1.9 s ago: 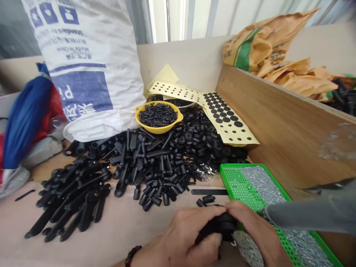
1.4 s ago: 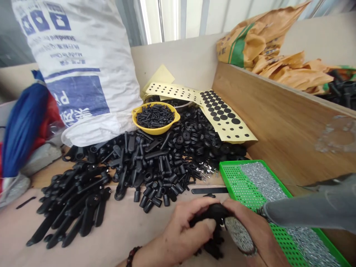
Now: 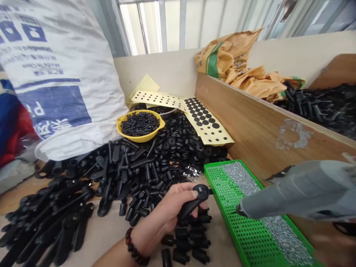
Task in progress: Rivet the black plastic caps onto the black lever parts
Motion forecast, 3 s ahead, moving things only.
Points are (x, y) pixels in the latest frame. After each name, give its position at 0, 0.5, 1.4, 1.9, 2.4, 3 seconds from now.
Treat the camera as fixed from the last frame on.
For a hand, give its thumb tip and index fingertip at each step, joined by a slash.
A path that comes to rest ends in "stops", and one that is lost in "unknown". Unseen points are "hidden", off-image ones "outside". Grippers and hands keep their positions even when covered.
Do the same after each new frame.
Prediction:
black plastic lever with cap: (194, 200) (205, 187) (209, 188) stops
gray electric screwdriver: (300, 193) (299, 170) (244, 148) (247, 148) (250, 148) (279, 164)
left hand: (202, 193)/(206, 195) (211, 182)/(213, 186) (215, 187)/(217, 191) stops

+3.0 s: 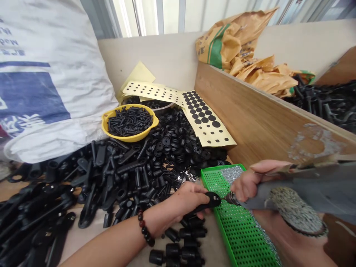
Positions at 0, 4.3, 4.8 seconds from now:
black plastic lever with cap: (207, 202) (102, 192) hidden
left hand: (215, 201)/(216, 206) (101, 205)/(101, 195) (67, 210)/(75, 200)

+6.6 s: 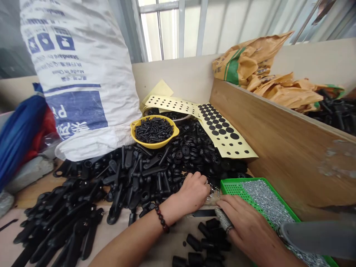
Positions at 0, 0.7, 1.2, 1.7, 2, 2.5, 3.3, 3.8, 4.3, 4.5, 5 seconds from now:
round black plastic cap: hidden hidden hidden hidden hidden hidden (206, 220) (203, 231) (200, 232) (199, 232) (197, 237)
small metal clip: hidden (209, 188) (205, 206) (208, 205) (207, 203) (207, 203) (213, 228) (207, 224) (205, 231) stops
left hand: (206, 193)/(203, 195) (204, 187)/(206, 191) (202, 210)/(204, 214) (201, 210)/(205, 216) (193, 189)/(194, 186) (197, 175)/(198, 177) (207, 233)/(206, 228) (209, 256)/(206, 215) (201, 253)/(202, 213) (199, 251)/(204, 218) (196, 249)/(202, 221)
right hand: (238, 225)/(216, 209) (231, 214)/(213, 204) (222, 217)/(209, 214) (221, 212)/(212, 209) (223, 212)/(210, 208) (225, 212)/(210, 210) (223, 234)/(211, 227) (223, 239)/(209, 228) (227, 253)/(212, 234) (226, 254)/(213, 235) (231, 257)/(214, 248)

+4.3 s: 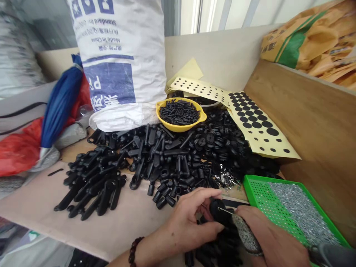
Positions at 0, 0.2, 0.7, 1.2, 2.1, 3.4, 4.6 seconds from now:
round black plastic cap: (219, 211) (218, 211) (216, 214) (212, 213) (212, 212) (217, 227) (207, 264)
small metal clip: (225, 211) (224, 210) (222, 211) (220, 212) hidden (213, 226) (204, 261)
left hand: (218, 228)/(225, 195) (217, 226)/(229, 199) (214, 223)/(227, 201) (212, 222)/(224, 201) (207, 214)/(223, 203) (221, 228)/(217, 214) outside/(209, 250)
right hand: (247, 234)/(234, 215) (244, 236)/(232, 217) (250, 239)/(233, 227) (245, 236)/(232, 238) (229, 226)/(214, 220) (239, 239)/(220, 224) outside/(209, 265)

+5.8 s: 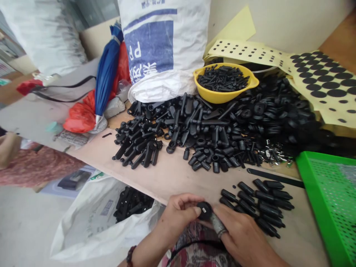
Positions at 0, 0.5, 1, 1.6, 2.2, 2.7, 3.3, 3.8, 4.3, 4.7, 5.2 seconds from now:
small metal clip: (204, 210) (207, 209) (205, 206) (206, 211) (205, 208) (207, 212) (208, 214) (209, 213) (210, 215) (208, 210) (207, 212)
left hand: (208, 214)/(204, 202) (213, 211)/(210, 201) (208, 204)/(205, 198) (210, 211)/(207, 203) (208, 207)/(205, 201) (210, 211)/(207, 203) (212, 213)/(209, 204) (213, 212)/(211, 205) (212, 212)/(210, 206) (214, 211)/(209, 202) (214, 211)/(211, 205)
right hand: (231, 228)/(209, 216) (230, 225)/(209, 214) (236, 235)/(207, 206) (229, 228)/(210, 220) (233, 232)/(214, 224) (231, 231)/(208, 217) (229, 230)/(204, 215) (232, 232)/(211, 220) (232, 235)/(211, 219) (231, 231)/(213, 222) (233, 239)/(212, 223)

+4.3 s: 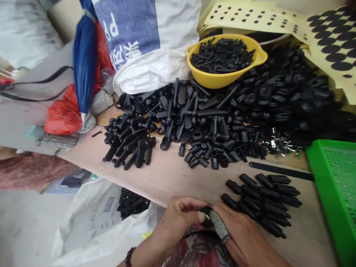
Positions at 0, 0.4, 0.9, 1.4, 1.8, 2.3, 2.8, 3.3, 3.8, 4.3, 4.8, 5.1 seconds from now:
left hand: (210, 217)/(208, 207) (211, 217)/(207, 204) (211, 217)/(208, 207) (210, 220)/(209, 208) (211, 215)/(212, 204) (213, 215)/(213, 205) (214, 219)/(213, 208) (215, 215)/(214, 206) (213, 223)/(217, 214) (214, 213)/(214, 207) stops
right hand: (231, 236)/(209, 221) (231, 232)/(210, 224) (232, 239)/(210, 224) (233, 242)/(213, 229) (232, 236)/(211, 222) (230, 230)/(206, 217) (237, 239)/(212, 227) (231, 232)/(210, 222) (235, 239)/(213, 229) (236, 236)/(211, 224) (231, 240)/(211, 225) (230, 233)/(209, 222)

